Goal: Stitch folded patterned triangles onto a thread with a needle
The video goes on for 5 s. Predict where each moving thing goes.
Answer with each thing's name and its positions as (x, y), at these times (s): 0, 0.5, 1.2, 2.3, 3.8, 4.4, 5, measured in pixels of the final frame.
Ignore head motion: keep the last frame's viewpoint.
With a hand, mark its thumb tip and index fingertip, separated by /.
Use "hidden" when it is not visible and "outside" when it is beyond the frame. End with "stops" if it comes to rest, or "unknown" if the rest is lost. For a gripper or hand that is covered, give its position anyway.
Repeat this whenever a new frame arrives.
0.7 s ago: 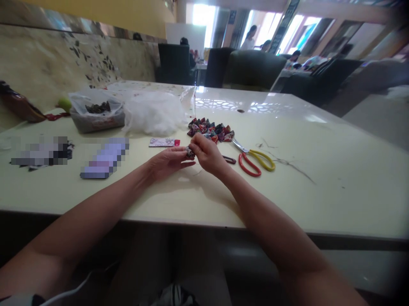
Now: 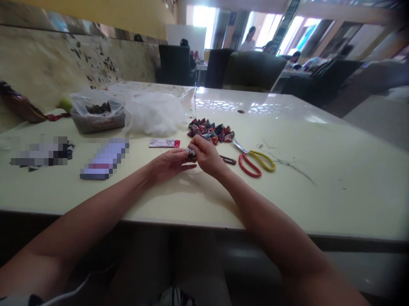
folded patterned fabric triangle: (192, 154) (188, 150) (190, 149) (189, 154) (183, 143) (182, 141) (180, 140)
left hand: (190, 153)/(192, 154) (189, 147)/(188, 149) (192, 153)/(191, 152) (190, 150)/(190, 153) (185, 143)/(180, 145) (185, 142)/(179, 144) (184, 141)/(178, 142)

